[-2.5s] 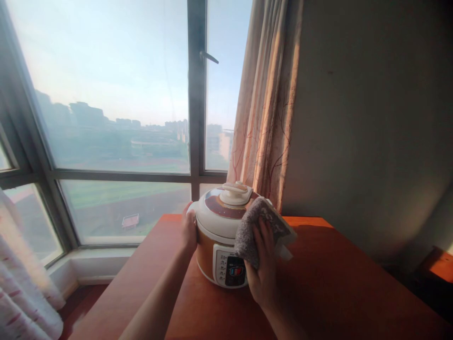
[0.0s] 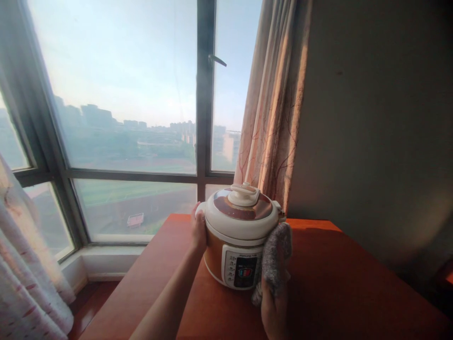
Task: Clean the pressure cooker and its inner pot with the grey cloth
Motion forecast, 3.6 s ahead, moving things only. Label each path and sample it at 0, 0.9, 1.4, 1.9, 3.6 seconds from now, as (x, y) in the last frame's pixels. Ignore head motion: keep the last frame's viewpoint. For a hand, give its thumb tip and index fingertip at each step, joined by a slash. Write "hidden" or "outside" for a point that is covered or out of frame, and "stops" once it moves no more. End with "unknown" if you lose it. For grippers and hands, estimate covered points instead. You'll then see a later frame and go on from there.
grey patterned cloth: (275, 258) (278, 205) (287, 221) hidden (275, 248)
right hand: (263, 277)/(270, 255) (269, 193)/(268, 193) (288, 206)/(279, 208) unknown

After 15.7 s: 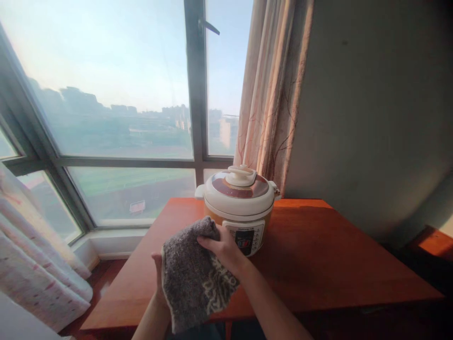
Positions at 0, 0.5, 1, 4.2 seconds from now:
grey patterned cloth: (196, 274) (195, 258) (194, 247) (275, 289)
right hand: (197, 238)/(195, 236) (242, 177)/(236, 167) (240, 172)/(240, 166) (275, 176)/(267, 183)

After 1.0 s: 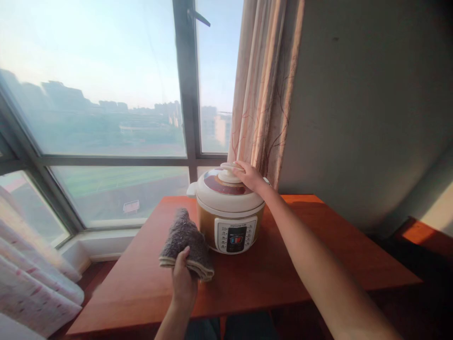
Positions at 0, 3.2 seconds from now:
grey patterned cloth: (186, 246) (267, 284)
left hand: (194, 246)/(193, 238) (251, 270)/(258, 262)
right hand: (232, 170)/(233, 163) (268, 173)/(260, 180)

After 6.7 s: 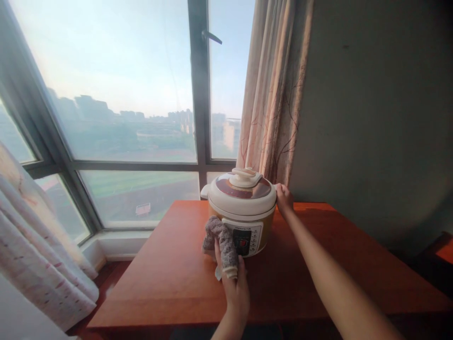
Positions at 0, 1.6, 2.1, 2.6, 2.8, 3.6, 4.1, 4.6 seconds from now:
grey patterned cloth: (221, 244) (209, 198) (217, 180) (215, 171) (207, 183) (198, 199) (201, 220) (206, 213)
left hand: (240, 254)/(222, 239) (219, 212)/(217, 192) (221, 178)/(225, 175) (219, 169)/(220, 168) (217, 176)/(216, 178) (211, 185)/(208, 189) (202, 204)/(201, 211) (220, 227)/(217, 210)

